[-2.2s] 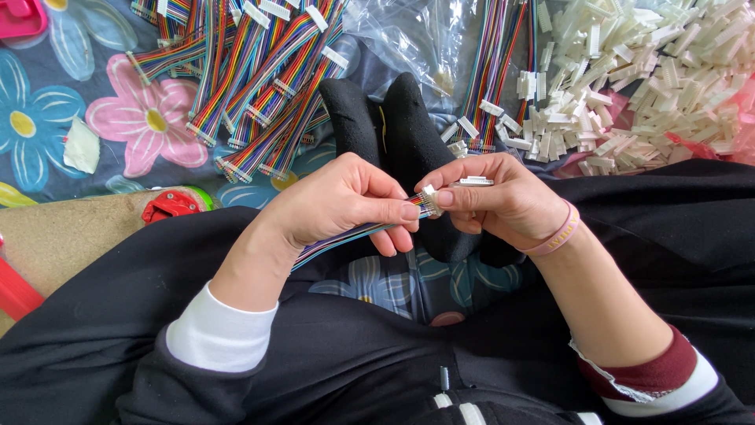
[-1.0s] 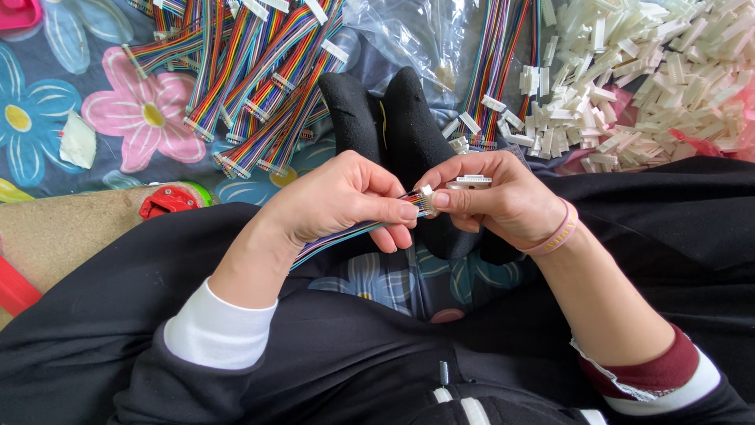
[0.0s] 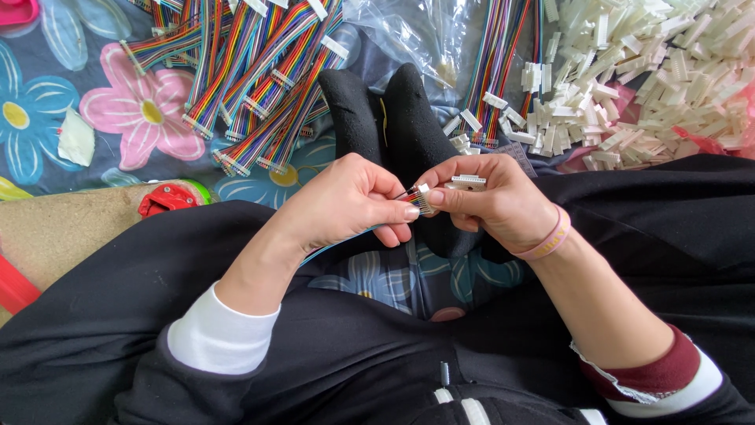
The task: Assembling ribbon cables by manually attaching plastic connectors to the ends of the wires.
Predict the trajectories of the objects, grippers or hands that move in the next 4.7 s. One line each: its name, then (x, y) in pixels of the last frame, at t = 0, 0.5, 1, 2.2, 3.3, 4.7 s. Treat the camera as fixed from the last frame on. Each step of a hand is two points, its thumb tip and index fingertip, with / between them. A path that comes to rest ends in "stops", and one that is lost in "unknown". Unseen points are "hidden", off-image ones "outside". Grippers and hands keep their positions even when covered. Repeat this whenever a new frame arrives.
rainbow ribbon cable: (360, 229) (364, 224) (366, 218) (382, 194) (385, 189) (398, 186)
white plastic connector: (425, 194) (419, 191) (420, 181) (423, 168) (431, 167) (431, 169)
left hand: (416, 218)/(417, 221) (412, 212)/(415, 221) (416, 203)/(424, 214) (414, 189)/(409, 206) (398, 159)/(412, 153) (405, 171)/(404, 184)
right hand: (428, 198)/(426, 188) (419, 196)/(420, 186) (419, 184)/(420, 177) (424, 172)/(425, 163) (429, 172)/(423, 156) (431, 173)/(426, 163)

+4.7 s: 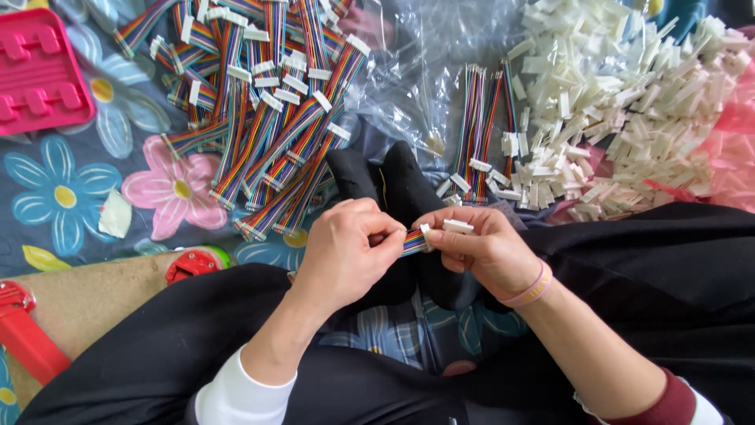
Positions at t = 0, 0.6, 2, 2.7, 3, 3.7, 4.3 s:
rainbow ribbon cable: (395, 248) (289, 155) stops
white plastic connector: (425, 230) (327, 110) stops
rainbow ribbon cable: hidden hidden (433, 137) (409, 158) (386, 175) (389, 191) (403, 269)
left hand: (401, 234)/(401, 245) (320, 156)/(302, 110) (425, 210)/(424, 204) (440, 221)/(447, 212) (411, 193)/(423, 187) (403, 188)/(416, 190) (433, 230)/(435, 229)
right hand: (425, 234)/(421, 224) (502, 167)/(506, 171) (443, 202)/(429, 218) (423, 237)/(436, 261) (413, 246)/(430, 274) (412, 263)/(431, 285) (438, 208)/(435, 235)

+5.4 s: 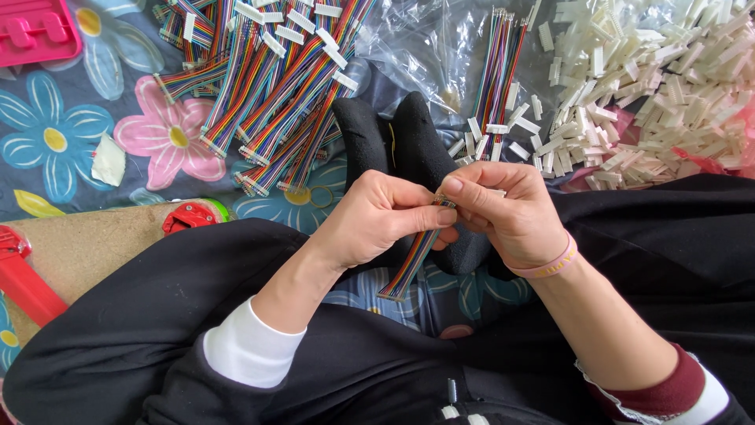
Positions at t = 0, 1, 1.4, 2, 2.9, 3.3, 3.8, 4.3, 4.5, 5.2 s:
rainbow ribbon cable: (419, 250) (419, 222) (407, 195) (412, 208) (382, 198) (399, 210) (396, 220) (396, 221) (396, 222) (375, 237)
white plastic connector: hidden hidden hidden hidden (457, 155) (442, 176) (448, 187) (439, 183) (438, 185) (444, 201)
handful of white plastic connectors: (495, 194) (504, 186) (481, 194) (485, 198) hidden hidden (475, 211) (468, 185) hidden hidden
left hand: (459, 221)/(455, 223) (460, 198)/(464, 206) (441, 177)/(448, 178) (448, 199)/(456, 198) (424, 182)/(430, 182) (443, 197)/(450, 194) (444, 204)/(451, 201) (443, 202)/(450, 199) (445, 205)/(452, 202) (435, 221)/(439, 220)
right hand: (447, 179)/(445, 185) (460, 165)/(461, 173) (471, 169)/(446, 145) (481, 169)/(441, 154) (467, 158)/(460, 148) (453, 181)/(449, 179) (452, 192)/(434, 182) (444, 184)/(437, 174) (447, 193)/(437, 182) (452, 206)/(439, 201)

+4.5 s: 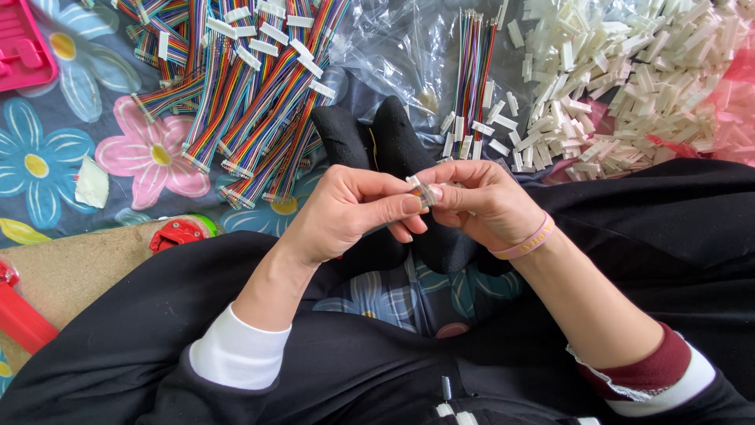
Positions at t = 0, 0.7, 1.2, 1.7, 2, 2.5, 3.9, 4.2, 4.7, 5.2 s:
rainbow ribbon cable: (377, 224) (356, 241) (358, 237) (360, 237) (360, 238) (363, 236) (368, 212) (314, 191) (267, 127) (267, 127)
white plastic connector: (418, 185) (425, 201) (421, 201) (417, 203) (416, 203) (412, 204) (409, 191) (366, 156) (271, 68) (271, 68)
rainbow ribbon cable: hidden hidden hidden hidden hidden hidden hidden hidden (471, 89) (482, 114)
left hand: (423, 205)/(430, 201) (414, 222)/(419, 220) (411, 221)/(412, 223) (405, 223)/(408, 229) (405, 224)/(407, 231) (403, 226)/(407, 232) (396, 207)/(392, 224) (350, 169)/(360, 171) (341, 145)/(333, 107) (416, 161)/(420, 149)
right hand: (427, 192)/(417, 182) (432, 205)/(419, 200) (429, 208)/(417, 200) (423, 209)/(415, 197) (421, 208)/(415, 202) (417, 213)/(417, 203) (405, 194)/(406, 191) (422, 184)/(422, 182) (469, 138)/(474, 140) (474, 138)/(475, 145)

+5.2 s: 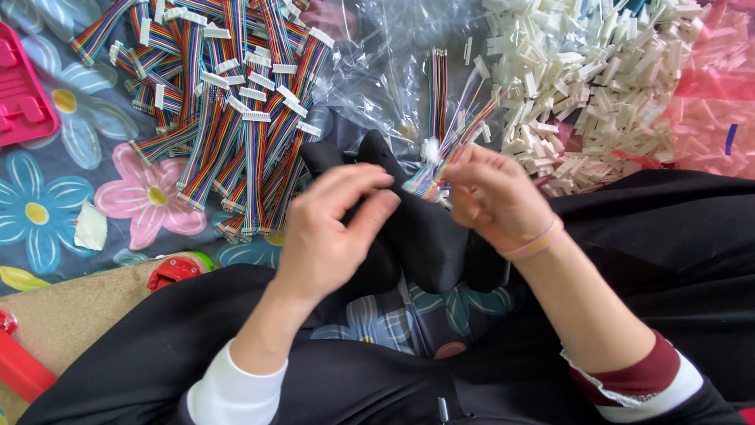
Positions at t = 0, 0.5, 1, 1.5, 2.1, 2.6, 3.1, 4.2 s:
rainbow ribbon cable: (454, 144) (433, 159) (426, 134) (385, 148) (360, 167) (355, 176) (354, 191) (391, 276)
handful of white plastic connectors: hidden (451, 195) (439, 208) (427, 221) (428, 224) (424, 228) (422, 236) (443, 201)
left hand: (392, 194)/(395, 182) (392, 196)/(407, 180) (408, 207)/(419, 166) (403, 200)/(419, 187) (397, 195)/(403, 190) (380, 180)/(391, 181) (344, 162)/(360, 159) (421, 236)/(423, 232)
right hand: (448, 168)/(449, 174) (405, 186)/(408, 199) (411, 193)/(398, 193) (397, 221)/(392, 223) (393, 232)/(404, 242) (394, 243)/(404, 250) (393, 255)/(400, 260) (408, 203)/(399, 209)

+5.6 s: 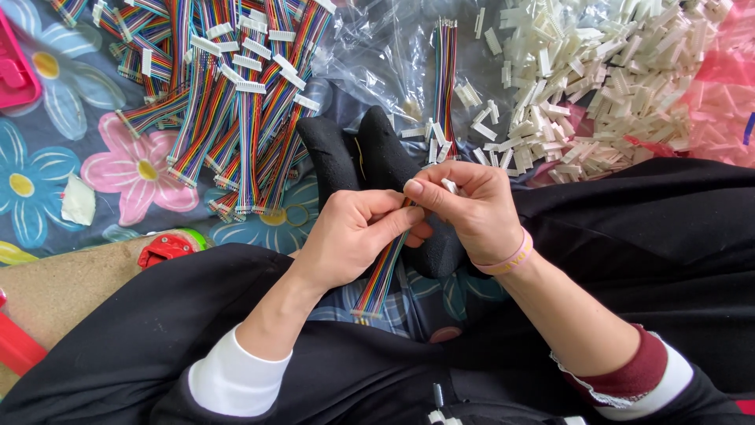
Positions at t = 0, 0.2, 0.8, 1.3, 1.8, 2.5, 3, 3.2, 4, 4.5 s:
rainbow ribbon cable: (386, 260) (375, 252) (379, 249) (377, 252) (375, 235) (374, 228) (373, 237) stops
white plastic connector: hidden hidden hidden hidden hidden (424, 167) (422, 185) (421, 187) (412, 199) (412, 201)
handful of white plastic connectors: (448, 185) (451, 184) (458, 200) (448, 192) (454, 184) (446, 208) (451, 211) (451, 211) (455, 218) (454, 220)
left hand: (422, 211)/(428, 219) (419, 209)/(422, 212) (420, 207)/(423, 210) (419, 209)/(426, 210) (416, 198)/(421, 197) (411, 192)/(418, 205) (417, 201)/(421, 205) (415, 202)/(421, 204) (415, 218)/(421, 221) (414, 221)/(420, 225)
right hand: (393, 186)/(397, 189) (409, 180)/(413, 185) (422, 171)/(414, 186) (406, 188)/(406, 187) (415, 171)/(413, 178) (425, 176)/(412, 156) (424, 189)/(416, 174) (425, 189)/(419, 176) (421, 209)/(411, 199) (418, 210)/(409, 198)

